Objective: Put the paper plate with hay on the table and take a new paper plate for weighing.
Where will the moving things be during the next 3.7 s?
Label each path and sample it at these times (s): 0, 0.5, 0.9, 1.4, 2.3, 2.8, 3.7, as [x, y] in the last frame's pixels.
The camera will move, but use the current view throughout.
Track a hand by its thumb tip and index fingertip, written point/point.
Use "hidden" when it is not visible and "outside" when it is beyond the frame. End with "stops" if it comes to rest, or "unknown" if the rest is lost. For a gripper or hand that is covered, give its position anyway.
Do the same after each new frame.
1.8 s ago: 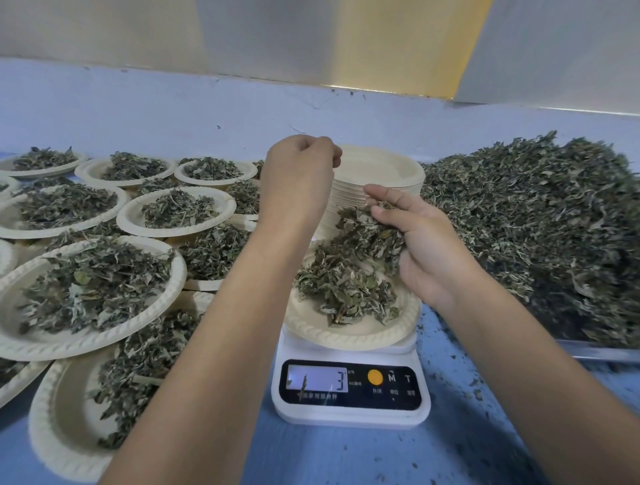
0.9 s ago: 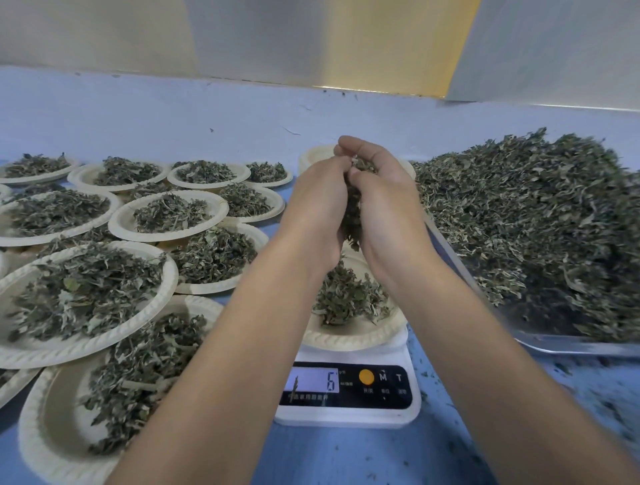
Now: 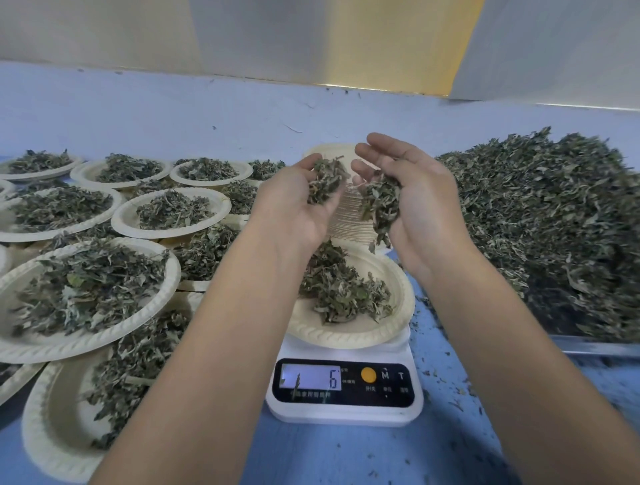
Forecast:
handful of hay: [381, 203] [364, 221] [364, 195] [364, 194] [356, 198] [346, 201] [484, 215]
small clump of hay: [326, 179] [305, 175] [301, 177] [302, 179] [298, 181] [297, 181] [457, 184]
left hand: [317, 182]/[327, 159] [303, 175]/[311, 153] [298, 174]/[306, 154] [299, 178]/[308, 157] [295, 179]/[303, 158] [293, 182]/[303, 162] [444, 180]/[460, 165]
right hand: [379, 163]/[366, 141] [356, 208]/[331, 186] [355, 194]/[336, 167] [353, 189]/[336, 163] [346, 185]/[332, 174] [335, 186]/[323, 187] [479, 202]/[484, 180]

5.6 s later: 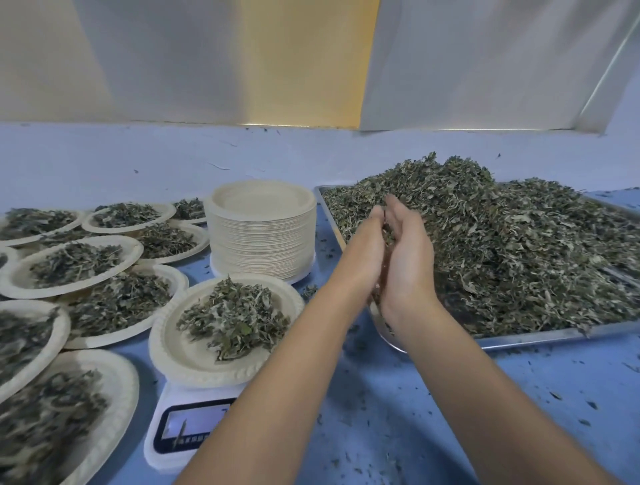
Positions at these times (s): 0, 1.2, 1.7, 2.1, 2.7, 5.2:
paper plate with hay: [228, 328] [226, 328] [217, 323] [125, 288] outside outside
left hand: [382, 210]/[403, 219] [182, 269]/[196, 256] [172, 280]/[187, 262] [88, 271]/[104, 241] outside unknown
right hand: [390, 206]/[381, 197] [288, 270]/[267, 258] [280, 265]/[261, 252] [197, 232]/[171, 224] outside outside

